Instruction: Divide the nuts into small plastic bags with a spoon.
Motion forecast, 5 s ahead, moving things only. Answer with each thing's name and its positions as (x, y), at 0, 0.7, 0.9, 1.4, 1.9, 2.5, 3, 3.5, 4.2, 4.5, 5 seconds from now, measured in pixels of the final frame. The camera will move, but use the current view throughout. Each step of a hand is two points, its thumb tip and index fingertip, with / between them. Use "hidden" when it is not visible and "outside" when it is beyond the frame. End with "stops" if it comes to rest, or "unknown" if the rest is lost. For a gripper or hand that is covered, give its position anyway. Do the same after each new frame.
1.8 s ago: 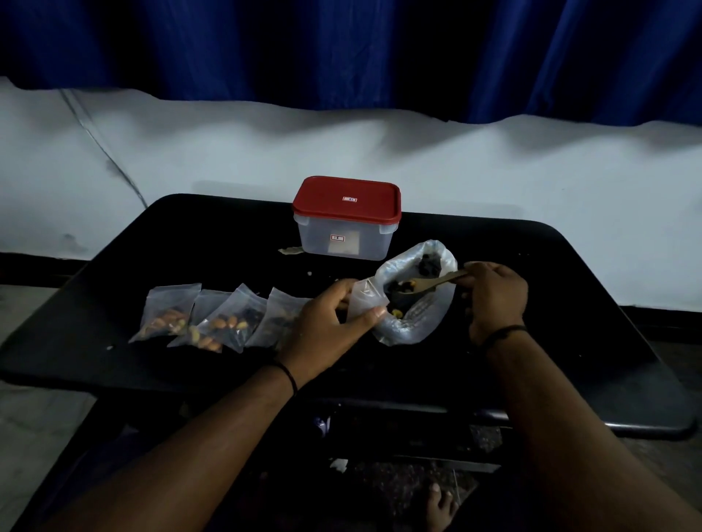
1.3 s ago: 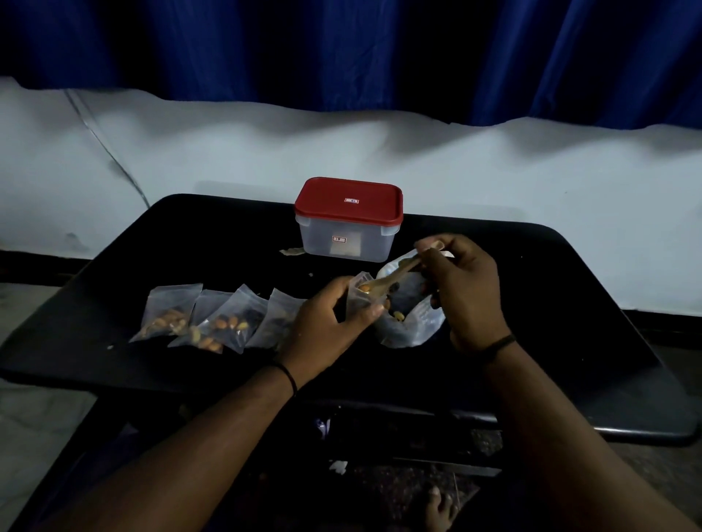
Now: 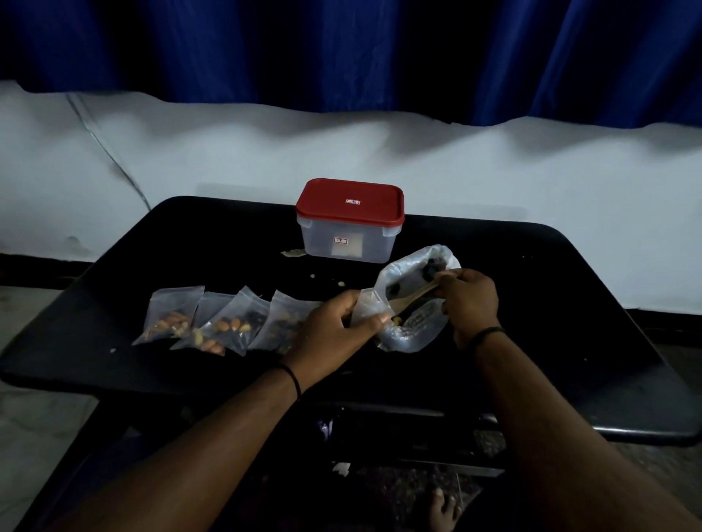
wooden spoon: (418, 293) (428, 274) (397, 275) (438, 267) (417, 298) (427, 274) (402, 263) (419, 290) (437, 281) (402, 274) (435, 277)
small clear zip bag: (371, 308) (369, 305) (366, 305) (369, 302) (371, 310) (368, 303) (364, 303) (374, 311) (371, 308) (368, 306) (357, 298)
left hand: (389, 314)/(383, 301) (387, 312)/(377, 299) (387, 308)/(376, 291) (382, 311)/(374, 293) (389, 319)/(377, 293) (380, 313)/(371, 291) (377, 306)/(366, 288) (394, 328)/(377, 301) (391, 324)/(375, 299) (385, 319)/(372, 302) (372, 297)/(366, 288)
right hand: (439, 275)/(435, 283) (466, 256)/(459, 254) (407, 252)/(401, 250) (475, 246)/(469, 246) (433, 275)/(427, 286) (467, 260)/(457, 258) (439, 235)/(430, 233) (441, 261)/(435, 265) (474, 265)/(466, 264) (431, 248)/(423, 249) (474, 265)/(468, 263)

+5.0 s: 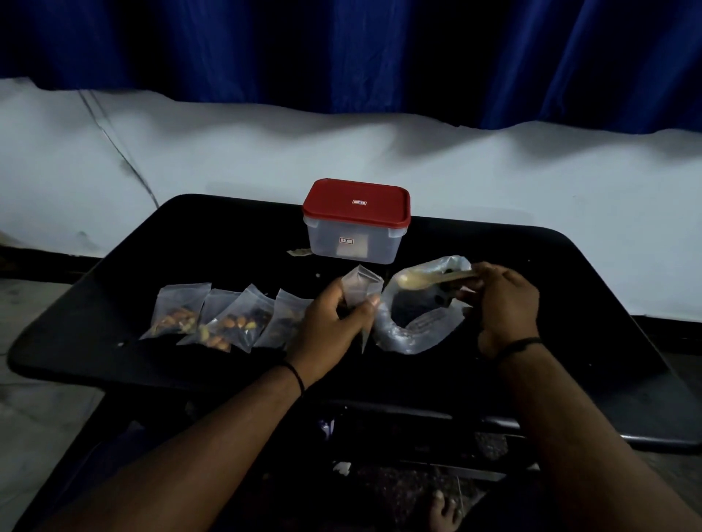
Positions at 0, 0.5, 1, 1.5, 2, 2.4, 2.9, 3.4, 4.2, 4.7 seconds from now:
wooden spoon: (441, 279) (440, 303) (450, 289) stops
small clear zip bag: (362, 298) (342, 298) (333, 291) (343, 297) (360, 304) (355, 304) (333, 312) (316, 309) (300, 310) (288, 335)
left hand: (377, 297)/(371, 288) (339, 268)/(366, 291) (336, 261)/(358, 281) (334, 256)/(360, 262) (347, 263)/(367, 270) (352, 275)/(358, 276) (349, 278)/(352, 283) (338, 277)/(338, 284) (323, 269)/(325, 283) (308, 311)/(298, 305)
right hand: (480, 268)/(473, 265) (465, 290)/(472, 287) (373, 332)/(392, 312) (388, 276)/(387, 280) (386, 282)/(385, 287) (392, 282)/(391, 295) (372, 285)/(374, 293) (363, 283)/(366, 285) (366, 272)/(362, 285) (346, 301)/(346, 304)

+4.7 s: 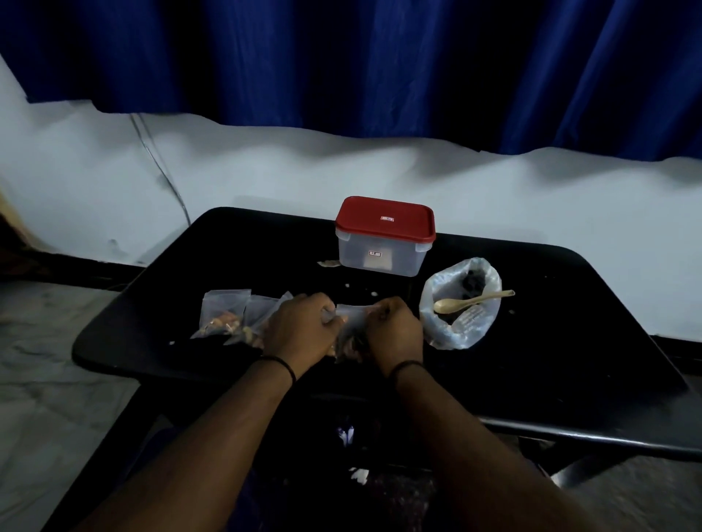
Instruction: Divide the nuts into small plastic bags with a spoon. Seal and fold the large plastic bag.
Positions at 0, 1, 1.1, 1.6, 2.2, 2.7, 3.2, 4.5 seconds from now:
wooden spoon: (474, 301) (496, 300) (506, 298) (595, 341) (583, 323) stops
small clear zip bag: (351, 332) (433, 331) stops
large clear plastic bag with blue zip: (460, 305) (472, 304) (472, 304) (473, 305) (463, 305) (463, 306) (460, 304) (453, 325)
left hand: (343, 318)/(333, 312) (451, 342)/(443, 318) (450, 343)/(444, 323) (438, 336)/(441, 324) (421, 294)/(398, 321) (430, 301)/(427, 313) (427, 310)/(413, 305) (420, 298)/(413, 312)
right hand: (378, 309)/(376, 313) (488, 299)/(484, 296) (490, 297)/(487, 297) (579, 338)/(583, 353) (499, 285)/(499, 314) (477, 306)/(477, 308) (506, 281)/(489, 298) (480, 301)/(493, 306)

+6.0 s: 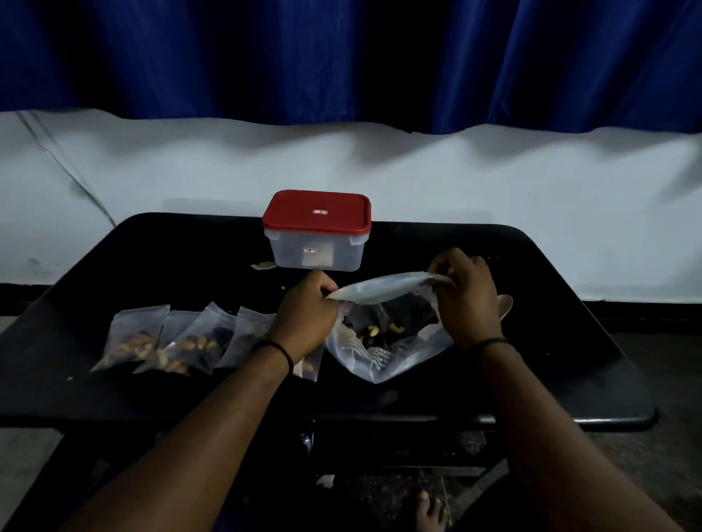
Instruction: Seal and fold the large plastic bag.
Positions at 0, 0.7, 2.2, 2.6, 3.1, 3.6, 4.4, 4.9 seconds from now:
large clear plastic bag with blue zip: (387, 326) (387, 299) (380, 303) (392, 293) (389, 292) (386, 302) (393, 330) (382, 329)
left hand: (332, 298)/(335, 292) (350, 305)/(350, 306) (312, 289)/(304, 294) (359, 292)/(356, 288) (363, 300)/(338, 281) (342, 288)/(337, 274) (350, 291)/(360, 295) (333, 285)/(343, 280)
right hand: (433, 282)/(431, 272) (409, 302)/(407, 308) (448, 279)/(463, 285) (418, 285)/(418, 295) (396, 306)/(410, 314) (458, 248)/(465, 293) (417, 283)/(408, 292) (439, 282)/(434, 274)

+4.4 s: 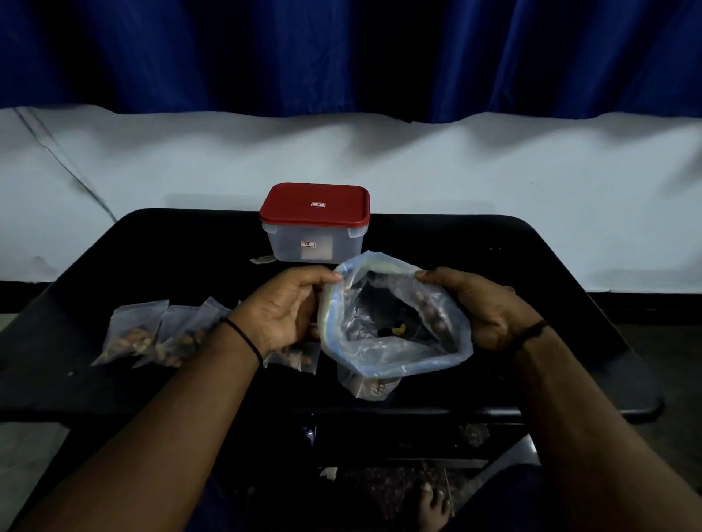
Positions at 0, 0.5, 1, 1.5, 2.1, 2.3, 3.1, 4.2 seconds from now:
large clear plastic bag with blue zip: (391, 322) (381, 322) (380, 295) (393, 286) (396, 281) (382, 281) (394, 281) (384, 298)
left hand: (347, 284)/(358, 287) (330, 278)/(340, 272) (345, 262)/(354, 258) (362, 307)/(355, 300) (370, 294)/(365, 282) (338, 296)/(337, 294) (359, 269)/(362, 272) (338, 254)/(358, 259)
right hand: (415, 275)/(405, 284) (438, 274)/(433, 266) (419, 273)/(407, 274) (431, 258)/(433, 269) (407, 273)/(423, 273) (411, 278)/(441, 272) (429, 250)/(408, 255) (430, 250)/(415, 261)

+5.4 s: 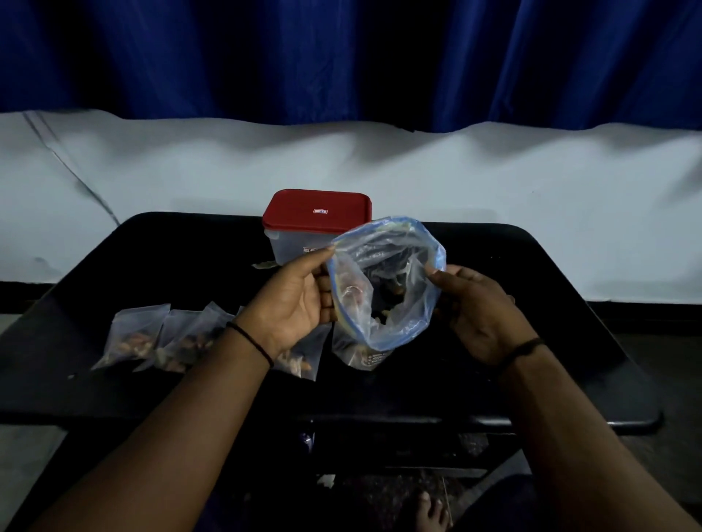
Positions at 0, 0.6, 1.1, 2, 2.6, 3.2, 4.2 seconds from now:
large clear plastic bag with blue zip: (384, 291) (383, 300) (381, 279) (374, 266) (380, 272) (376, 276) (387, 287)
left hand: (339, 250)/(355, 259) (337, 289)/(331, 273) (342, 251)/(353, 269) (356, 300)/(328, 274) (340, 268)/(335, 288) (315, 267)/(322, 260) (319, 273)/(324, 256)
right hand: (425, 270)/(423, 277) (439, 290)/(442, 286) (426, 260)/(402, 279) (406, 300)/(421, 274) (413, 271)/(419, 282) (442, 249)/(453, 246) (459, 278)/(444, 268)

